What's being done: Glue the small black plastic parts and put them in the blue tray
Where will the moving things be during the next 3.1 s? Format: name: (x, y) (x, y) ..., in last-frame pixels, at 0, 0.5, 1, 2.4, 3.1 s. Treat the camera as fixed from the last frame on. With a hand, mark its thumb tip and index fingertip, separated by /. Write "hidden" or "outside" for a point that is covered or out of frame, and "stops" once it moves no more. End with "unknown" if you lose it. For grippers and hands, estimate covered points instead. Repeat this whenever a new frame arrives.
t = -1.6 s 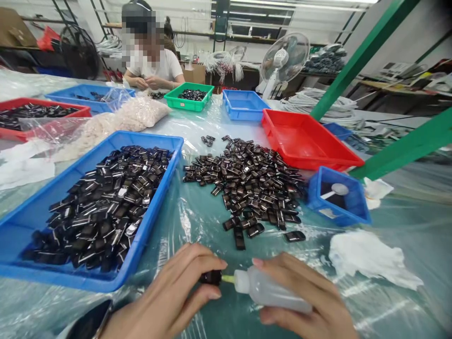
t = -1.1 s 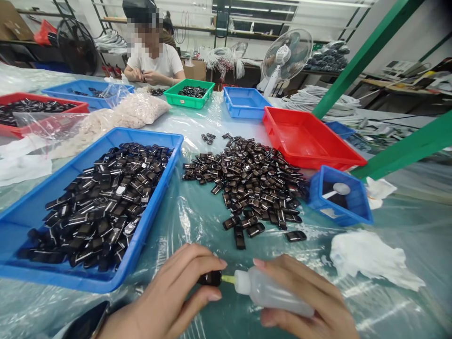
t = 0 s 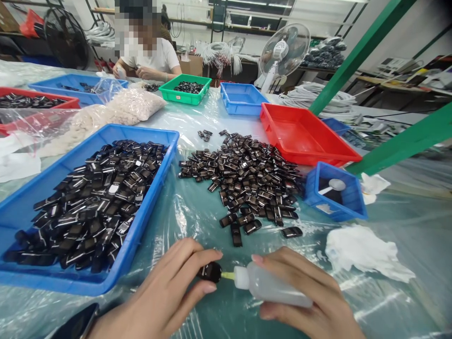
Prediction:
translucent glue bottle with yellow nozzle: (272, 284) (270, 287) (268, 287) (268, 245) (268, 245)
small black plastic part: (210, 272) (208, 275) (207, 276) (196, 246) (205, 267)
left hand: (210, 278)/(222, 257) (208, 285)/(221, 259) (209, 287)/(220, 262) (198, 250)/(207, 240) (205, 272)/(217, 264)
right hand: (262, 306)/(252, 259) (263, 307)/(254, 261) (260, 308)/(252, 264) (240, 276)/(228, 277) (219, 262)/(219, 268)

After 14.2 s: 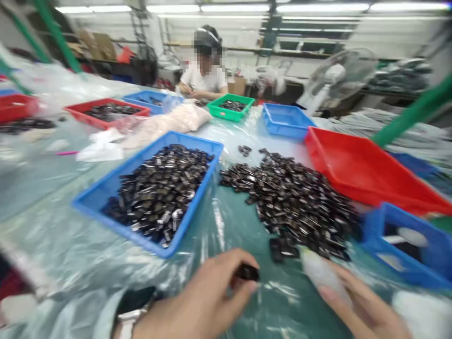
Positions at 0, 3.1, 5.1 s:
translucent glue bottle with yellow nozzle: (323, 276) (351, 291) (351, 291)
small black plastic part: (247, 273) outside hidden
left hand: (255, 287)/(263, 273) outside (224, 221)/(212, 186)
right hand: (315, 286)/(306, 260) (261, 271)/(252, 272) (370, 336)/(431, 333)

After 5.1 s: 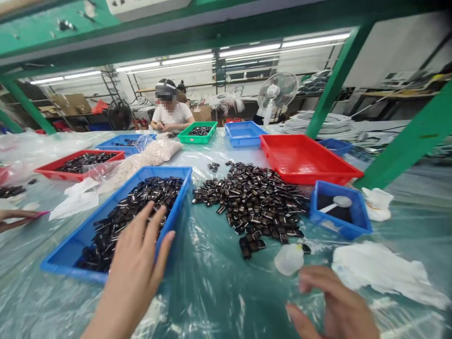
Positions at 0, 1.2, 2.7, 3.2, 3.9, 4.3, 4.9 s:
translucent glue bottle with yellow nozzle: (290, 259) (276, 260) (290, 280) (289, 281) (285, 282) (286, 284) (283, 281)
small black plastic part: hidden (232, 251) (227, 263) (229, 264) (234, 272) stops
left hand: (174, 232)/(168, 207) (232, 249)/(233, 251) (233, 264)/(242, 257) (235, 269)/(244, 259) (240, 279)/(252, 264) stops
right hand: (291, 286)/(310, 265) (270, 257)/(268, 255) (279, 284)/(276, 265) (283, 287)/(275, 269) (276, 293)/(271, 269) stops

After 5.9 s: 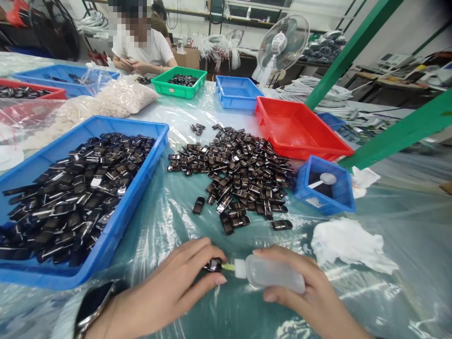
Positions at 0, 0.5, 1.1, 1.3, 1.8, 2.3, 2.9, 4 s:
translucent glue bottle with yellow nozzle: (272, 273) (270, 272) (284, 225) (270, 229) stops
small black plastic part: (213, 265) (213, 263) (202, 246) (202, 246) (206, 248) (218, 264) (225, 289) (206, 227)
left hand: (224, 276)/(227, 267) (224, 273)/(227, 267) (213, 245)/(214, 252) (213, 248)/(216, 253) (214, 250)/(223, 245) (226, 269)/(232, 263) (237, 306)/(231, 293) (198, 228)/(214, 225)
right hand: (257, 286)/(252, 260) (255, 283)/(252, 256) (278, 230)/(274, 213) (269, 235)/(275, 219) (240, 264)/(224, 269) (234, 257)/(233, 265) (231, 284)/(230, 276) (262, 231)/(271, 209)

